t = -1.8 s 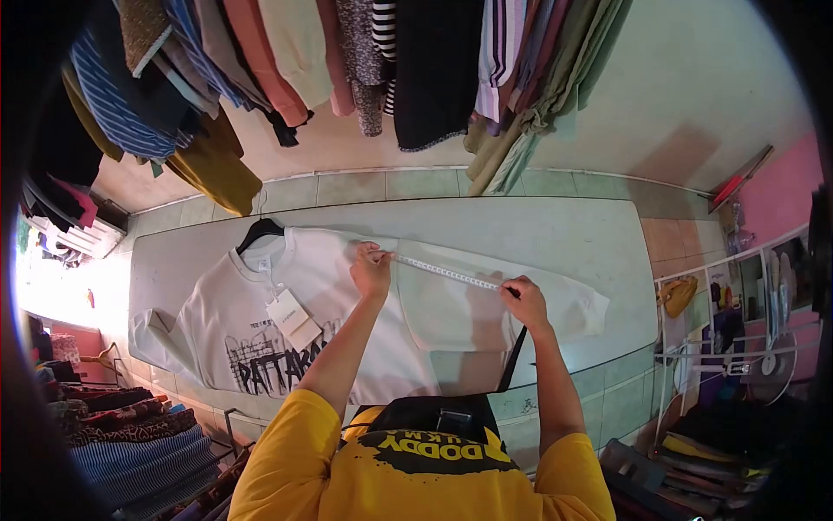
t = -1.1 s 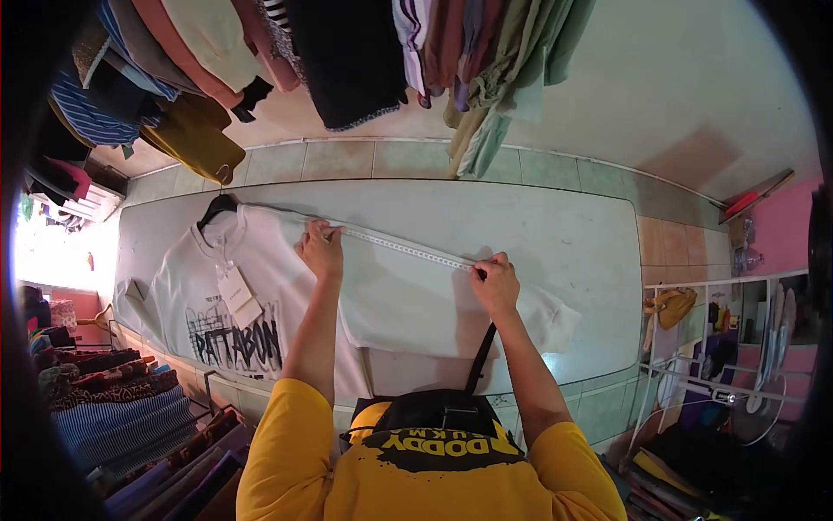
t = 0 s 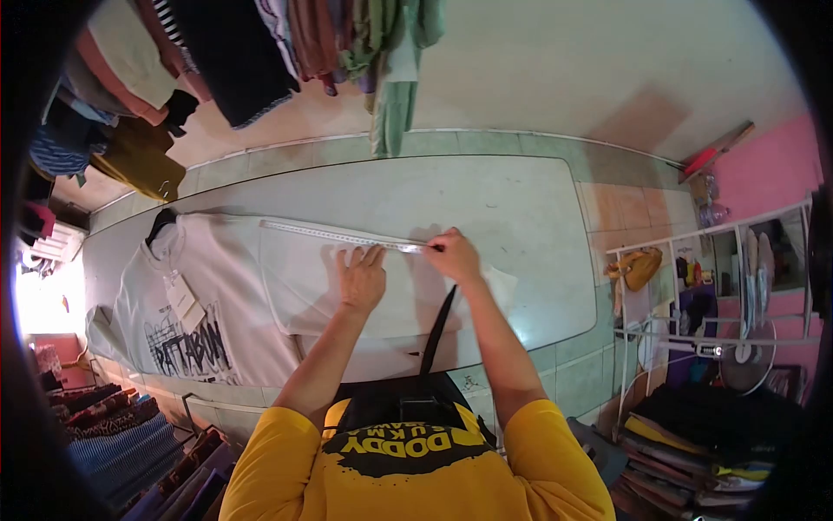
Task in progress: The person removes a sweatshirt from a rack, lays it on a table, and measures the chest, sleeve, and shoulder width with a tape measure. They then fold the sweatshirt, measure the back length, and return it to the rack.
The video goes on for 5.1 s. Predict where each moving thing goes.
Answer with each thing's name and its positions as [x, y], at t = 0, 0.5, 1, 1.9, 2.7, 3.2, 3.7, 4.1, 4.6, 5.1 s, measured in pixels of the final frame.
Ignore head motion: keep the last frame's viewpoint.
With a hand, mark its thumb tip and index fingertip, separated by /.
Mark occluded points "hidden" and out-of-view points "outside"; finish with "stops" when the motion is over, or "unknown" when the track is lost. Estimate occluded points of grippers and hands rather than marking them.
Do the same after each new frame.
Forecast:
retractable tape measure with black strap: [437, 247] [529, 278] [531, 276] [527, 280] [506, 310] [454, 317] [471, 300] [453, 291] [456, 292] [462, 317]
left hand: [377, 267]/[381, 251] [375, 268]/[382, 251] [374, 268]/[382, 250] [379, 267]/[386, 249] [387, 285]/[377, 248] [402, 252]/[406, 227] [462, 295]/[463, 291] [454, 268]/[452, 263] [455, 264]/[451, 262] [460, 256]/[456, 254]
right hand: [427, 251]/[432, 248] [518, 280]/[520, 278] [520, 278]/[521, 277] [514, 288]/[521, 269] [490, 313]/[502, 282] [443, 324]/[449, 291] [477, 294]/[476, 285] [466, 300]/[470, 282] [444, 298]/[466, 277] [460, 316]/[468, 294]

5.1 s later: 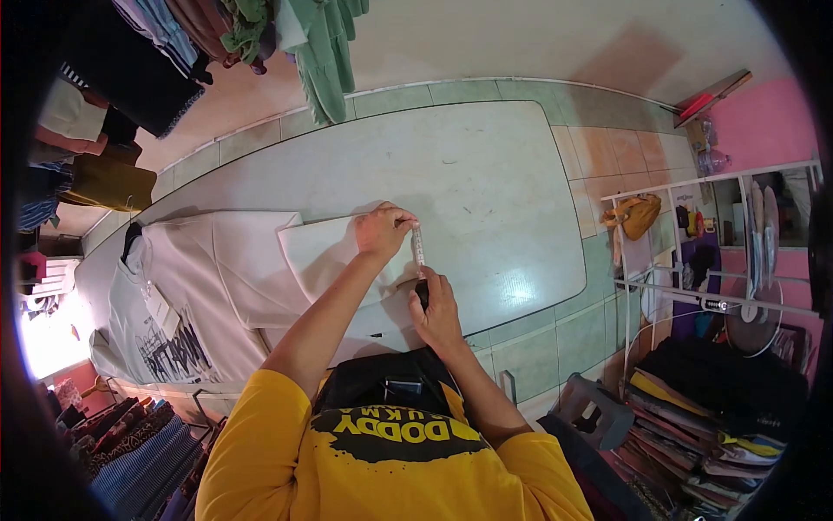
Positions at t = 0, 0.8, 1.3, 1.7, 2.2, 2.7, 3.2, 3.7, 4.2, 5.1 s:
white printed sweatshirt on a black hanger: [195, 326] [195, 326] [195, 326] [195, 326] [195, 326] [195, 326] [197, 324] [214, 322] [233, 325] [170, 278]
retractable tape measure with black strap: [422, 293] [429, 317] [435, 315] [415, 310] [406, 334] [330, 391] [301, 375] [326, 386] [351, 390] [211, 305]
left hand: [415, 224]/[411, 221] [416, 224]/[414, 226] [406, 226]/[401, 206] [231, 346]/[212, 335] [218, 387]/[198, 368] [159, 391]/[154, 385] [147, 340]/[146, 339] [125, 281]/[121, 271] [129, 296]/[134, 285] [113, 334]/[114, 337]
right hand: [416, 294]/[424, 268] [422, 319]/[432, 290] [424, 320]/[447, 283] [416, 313]/[400, 284] [399, 332]/[405, 315] [318, 387]/[322, 376] [292, 364]/[297, 366] [315, 379]/[322, 381] [347, 372]/[353, 377] [204, 305]/[201, 288]

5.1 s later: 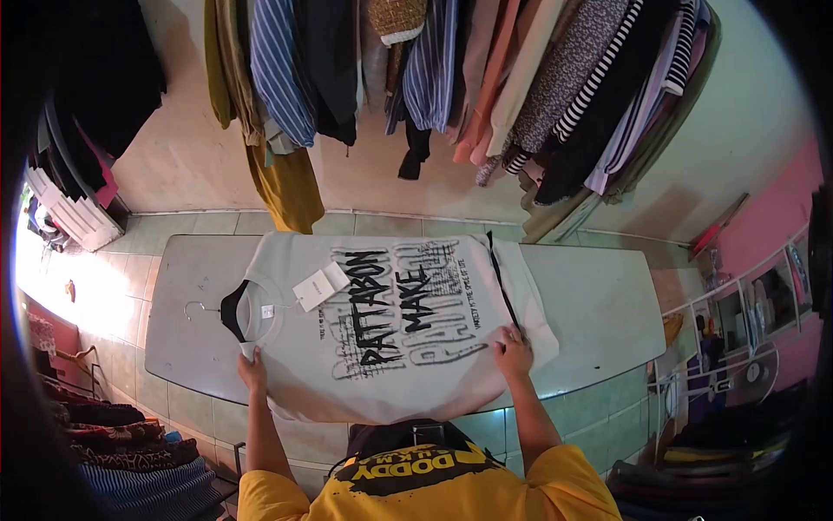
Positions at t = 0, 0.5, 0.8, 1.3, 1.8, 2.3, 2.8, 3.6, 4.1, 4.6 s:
white printed sweatshirt on a black hanger: [384, 319] [388, 320] [385, 317] [389, 319] [390, 328] [395, 328] [401, 325] [402, 324] [401, 326] [393, 326]
retractable tape measure with black strap: [515, 341] [554, 356] [567, 421] [554, 370] [570, 375] [539, 342] [527, 324] [550, 370] [537, 385] [397, 382]
left hand: [256, 348]/[250, 352] [258, 347]/[240, 347] [255, 350]/[238, 348] [252, 347]/[240, 345] [251, 348]/[235, 343] [247, 346]/[232, 340] [254, 357]/[237, 344] [270, 369]/[257, 347] [272, 378]/[256, 354] [321, 377]/[321, 366]
right hand: [497, 343]/[505, 327] [543, 350]/[550, 351] [553, 421]/[560, 415] [548, 366]/[552, 371] [560, 369]/[576, 357] [528, 342]/[536, 333] [532, 317]/[533, 303] [540, 367]/[547, 368] [528, 383]/[542, 370] [395, 389]/[395, 372]

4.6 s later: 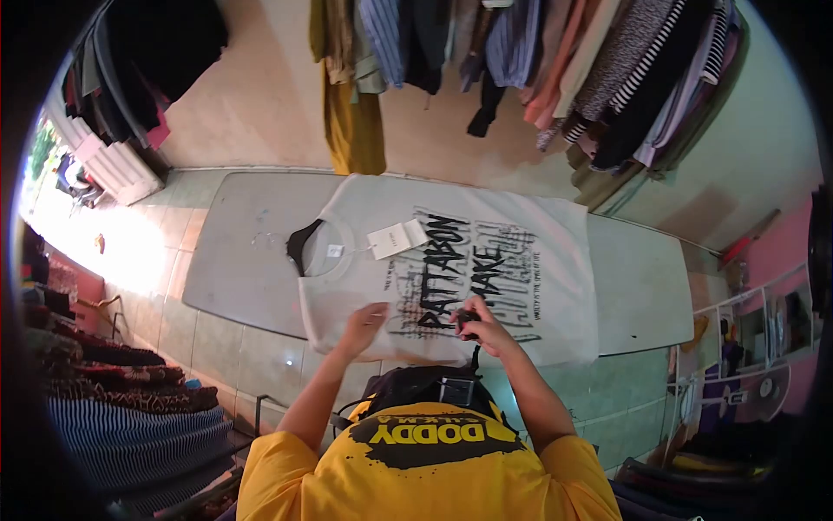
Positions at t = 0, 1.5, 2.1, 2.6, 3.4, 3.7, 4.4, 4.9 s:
retractable tape measure with black strap: [467, 322] [502, 317] [540, 322] [536, 323] [577, 320] [608, 320] stops
left hand: [385, 315]/[385, 305] [297, 288]/[297, 289] [295, 288]/[294, 292] [354, 307]/[340, 294] [500, 333]/[499, 322] stops
right hand: [464, 329]/[466, 310] [489, 316]/[495, 315] [529, 323]/[540, 323] [529, 322]/[539, 322] [575, 319]/[578, 319] [601, 323]/[603, 321] stops

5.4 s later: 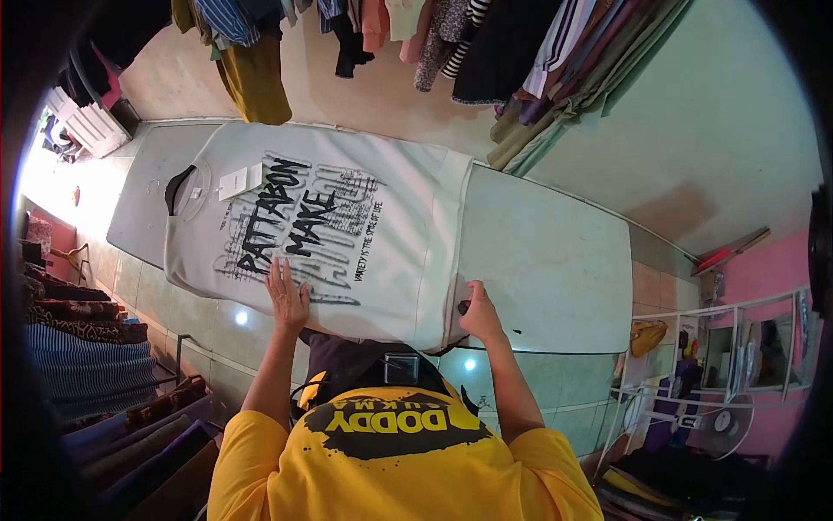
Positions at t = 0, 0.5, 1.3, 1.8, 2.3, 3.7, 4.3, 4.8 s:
white printed sweatshirt on a black hanger: [297, 224] [297, 224] [297, 224] [296, 223] [289, 222] [110, 281] [99, 241] [109, 220]
retractable tape measure with black strap: [465, 307] [663, 243] [500, 290] [492, 302] stops
left hand: [303, 286]/[285, 261] [304, 287]/[297, 263] [284, 281]/[282, 265] [179, 245]/[165, 239] [167, 235]/[165, 232] [71, 277]/[67, 273] [77, 239]/[72, 231] [93, 258]/[94, 253]
right hand: [466, 311]/[472, 285] [644, 243]/[657, 218] [486, 288]/[509, 277] [391, 276]/[424, 260] [329, 335]/[342, 318] [95, 261]/[92, 239] [86, 240]/[96, 225] [92, 220]/[95, 217]

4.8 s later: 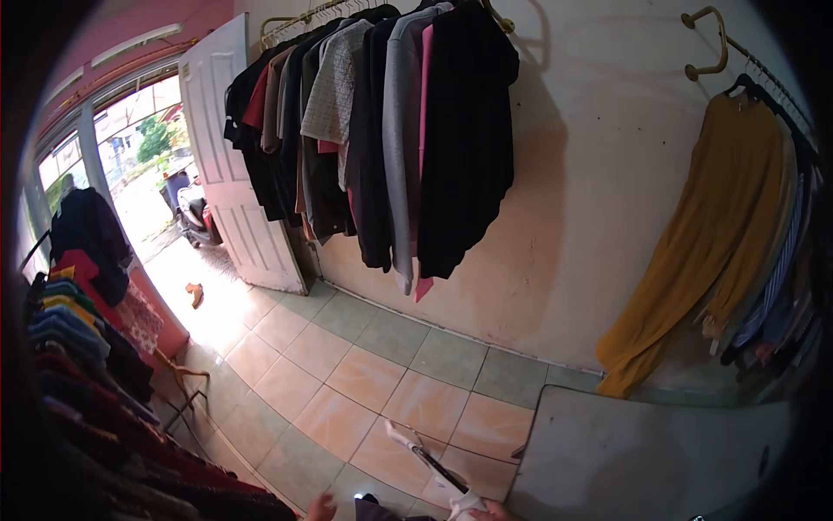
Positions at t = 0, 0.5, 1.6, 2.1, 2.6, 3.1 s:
white printed sweatshirt on a black hanger: [445, 488] [354, 432] [327, 263] [287, 182] [346, 141] [397, 117]
left hand: [339, 504]/[333, 492] [337, 389]/[341, 372] [361, 152]/[372, 151] [368, 157]/[371, 145] [360, 163]/[364, 153] [363, 164]/[370, 155]
right hand: [472, 509]/[465, 501] [374, 463]/[377, 453] [313, 298]/[348, 281] [266, 190]/[305, 171] [343, 54]/[349, 53] [383, 17]/[384, 20]

